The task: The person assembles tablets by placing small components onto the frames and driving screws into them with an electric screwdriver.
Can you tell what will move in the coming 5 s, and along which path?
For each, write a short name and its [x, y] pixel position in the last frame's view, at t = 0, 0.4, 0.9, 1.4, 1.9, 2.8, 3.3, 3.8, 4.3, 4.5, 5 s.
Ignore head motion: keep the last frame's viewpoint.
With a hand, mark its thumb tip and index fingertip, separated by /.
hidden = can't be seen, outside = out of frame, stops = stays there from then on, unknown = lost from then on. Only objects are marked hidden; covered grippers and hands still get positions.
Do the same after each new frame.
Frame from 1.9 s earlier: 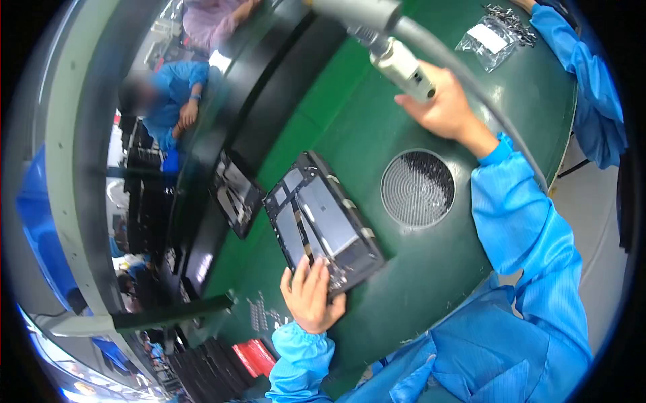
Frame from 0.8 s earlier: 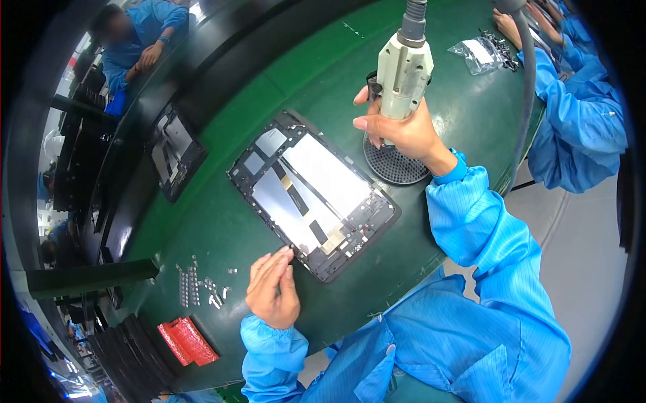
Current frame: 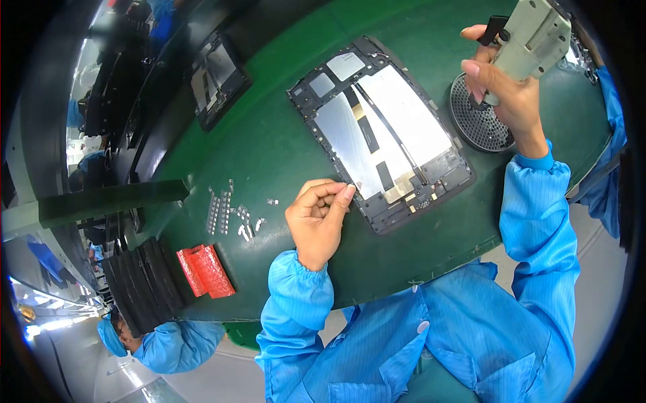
electric screwdriver: [531, 42] [534, 44] [450, 36] [361, 59] [367, 59] [367, 73] [484, 26] [530, 27] [513, 25] stops
small metal component: hidden hidden hidden hidden hidden hidden hidden [267, 199] [288, 196] [296, 199] [307, 192]
left hand: [351, 192]/[345, 187] [360, 203]/[347, 186] [394, 207]/[366, 163] [390, 213]/[368, 166] [390, 212]/[367, 165] [370, 250]/[349, 216] [361, 355]/[369, 309] [267, 202]/[260, 199] [287, 203]/[278, 194] [295, 206]/[286, 196] [305, 196]/[299, 190]
right hand: [468, 63]/[464, 30] [473, 61]/[468, 30] [352, 112]/[345, 65] [303, 134]/[298, 98] [307, 134]/[304, 97] [309, 144]/[301, 112] [392, 80]/[378, 28] [476, 51]/[473, 21] [470, 55]/[467, 37] [465, 56]/[465, 34] [464, 55]/[462, 33]

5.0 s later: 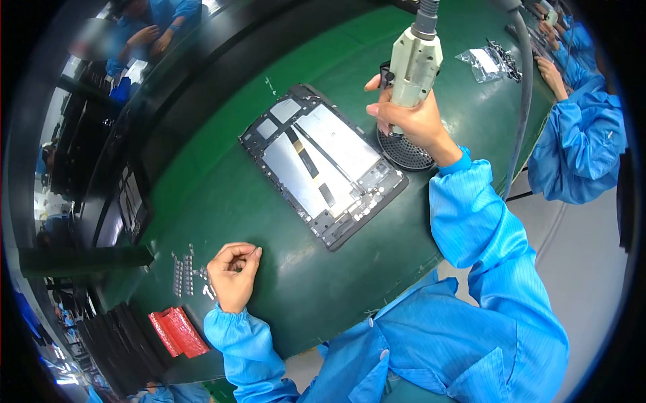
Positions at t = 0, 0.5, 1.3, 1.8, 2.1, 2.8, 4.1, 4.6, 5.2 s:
electric screwdriver: [414, 69] [331, 124] [278, 170] [286, 182] [332, 142] [366, 146] [354, 189] [380, 139] [375, 127]
open tablet frame: [322, 165] [322, 165] [322, 165] [322, 165] [322, 165] [219, 107] [177, 145] stops
open tablet frame: hidden [353, 8] [353, 8] [353, 8] [353, 8] [353, 8] [353, 8] [371, 5] [312, 78]
small metal component: [258, 248] [260, 212] [247, 217] [241, 213] hidden hidden hidden hidden hidden
left hand: [257, 251]/[251, 247] [259, 216]/[254, 213] [243, 221]/[247, 212] [246, 222]/[247, 213] [250, 227]/[248, 215] [235, 160]/[228, 148] [360, 67]/[344, 56] [382, 33]/[364, 9] [294, 130]/[303, 95]
right hand: [371, 107]/[370, 87] [277, 192]/[266, 154] [259, 216]/[247, 188] [263, 225]/[243, 195] [286, 188]/[277, 137] [315, 192]/[308, 154] [375, 212]/[359, 189] [395, 166]/[373, 110] [392, 171]/[372, 137]

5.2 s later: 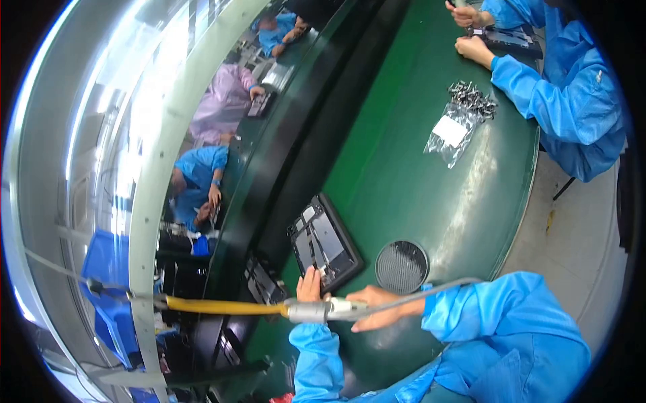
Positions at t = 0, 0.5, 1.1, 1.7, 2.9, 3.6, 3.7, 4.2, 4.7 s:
electric screwdriver: [345, 307] [366, 247] [358, 243] [357, 245] [362, 258] [299, 326] [299, 325] [303, 320] [304, 318]
open tablet frame: [324, 243] [358, 320] [352, 291] stops
small metal component: hidden hidden hidden [334, 354] [351, 349] hidden hidden hidden hidden
left hand: [324, 290]/[318, 273] [379, 366]/[360, 356] [345, 354]/[342, 349] [335, 356]/[332, 354] [347, 351]/[344, 348] [368, 346]/[342, 334] stops
right hand: [358, 329]/[345, 313] [347, 278]/[349, 262] [344, 271]/[343, 254] [344, 274]/[343, 257] [347, 277]/[341, 259] [300, 345]/[292, 331] [301, 346]/[293, 332] [305, 340]/[298, 328] [305, 338]/[298, 325]

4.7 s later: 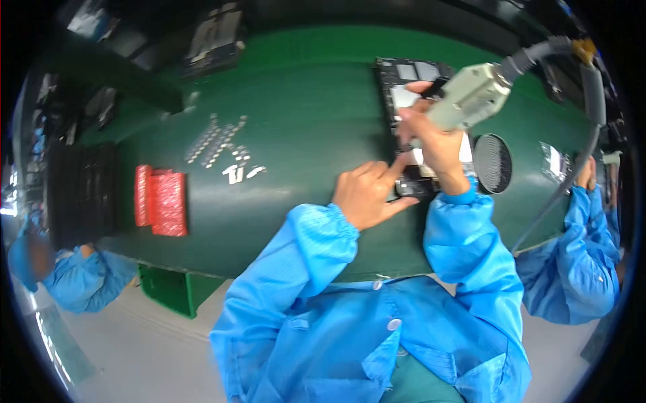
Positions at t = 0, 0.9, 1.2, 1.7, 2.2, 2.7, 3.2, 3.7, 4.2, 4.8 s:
electric screwdriver: [467, 99] [557, 144] [546, 135] [538, 133] [552, 148] [489, 123] [478, 135] [527, 138] [518, 145] [486, 141]
open tablet frame: [420, 123] [420, 123] [420, 123] [420, 123] [430, 128] [425, 122] [425, 122] [425, 122] [381, 29] [360, 14]
small metal component: hidden [336, 172] [378, 163] [366, 160] hidden hidden hidden hidden hidden hidden
left hand: [412, 202]/[404, 157] [331, 172]/[327, 169] [372, 168]/[370, 161] [366, 163]/[361, 152] [407, 200]/[406, 176] [353, 166]/[354, 150] [348, 168]/[356, 159] [403, 196]/[405, 176] [372, 69]/[366, 56] [386, 100]/[386, 89]
right hand: [401, 111]/[408, 87] [521, 136]/[527, 120] [514, 127]/[520, 113] [505, 127]/[512, 116] [510, 132]/[516, 110] [420, 133]/[423, 105] [406, 144]/[412, 122] [468, 125]/[479, 102] [470, 137]/[481, 114] [457, 153]/[468, 122]

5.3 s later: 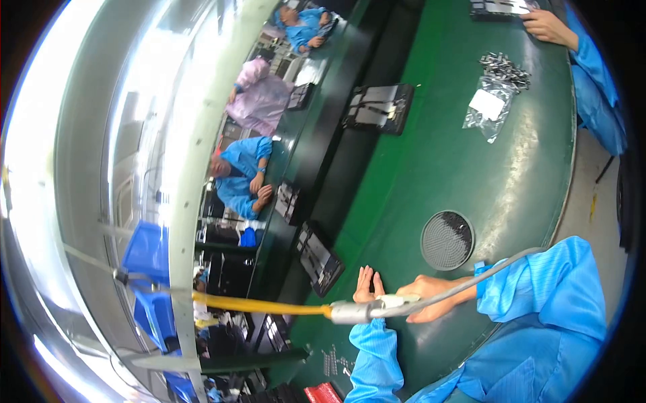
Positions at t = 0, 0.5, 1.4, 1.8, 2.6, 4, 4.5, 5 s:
electric screwdriver: [396, 301] [397, 301] [397, 290] [405, 277] [414, 283] [400, 252] [396, 255] [402, 259]
open tablet frame: [378, 108] [381, 109] [374, 263] [400, 315] [395, 310] stops
small metal component: hidden hidden hidden hidden [462, 374] [472, 367] [423, 364] [377, 355]
left hand: [375, 274]/[370, 269] [416, 138]/[390, 124] [387, 315]/[377, 301] [429, 360]/[411, 347] [458, 392]/[472, 374] [467, 387]/[483, 367] [411, 373]/[409, 365] [379, 357]/[374, 354]
right hand: [413, 319]/[399, 308] [416, 309]/[400, 295] [413, 302]/[402, 287] [404, 301]/[394, 284] [398, 309]/[392, 286] [390, 279]/[385, 263] stops

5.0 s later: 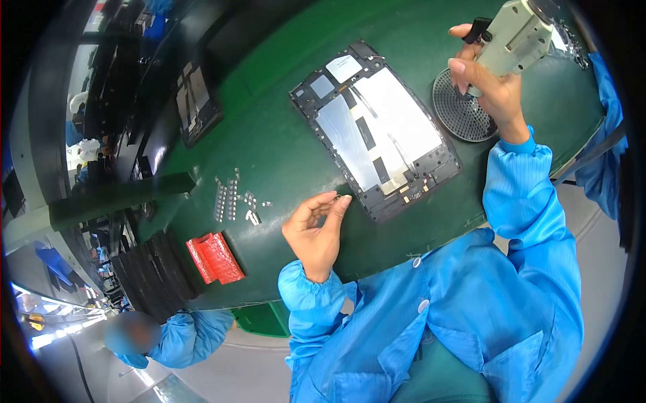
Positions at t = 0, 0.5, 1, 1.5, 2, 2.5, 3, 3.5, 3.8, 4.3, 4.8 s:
electric screwdriver: [513, 42] [512, 46] [517, 43] [519, 48] [362, 55] [353, 69] [358, 87] [519, 13] [518, 18] [492, 18] [517, 17]
small metal component: [339, 196] [356, 181] [361, 180] hidden hidden hidden hidden hidden hidden hidden hidden
left hand: [341, 200]/[333, 193] [353, 187]/[347, 182] [354, 182]/[348, 179] [387, 217]/[355, 178] [395, 187]/[366, 144] [395, 188]/[364, 144] [394, 190]/[367, 150] [416, 307]/[438, 268] [433, 284]/[440, 251] [434, 280]/[442, 245] [442, 257]/[441, 251]
right hand: [456, 62]/[452, 29] [455, 62]/[452, 30] [456, 63]/[453, 30] [456, 63]/[450, 28] [311, 125]/[300, 89] [309, 128]/[303, 97] [314, 141]/[304, 117] [455, 34]/outside [462, 37]/[459, 11] [444, 41]/[444, 18] [453, 34]/[454, 9]

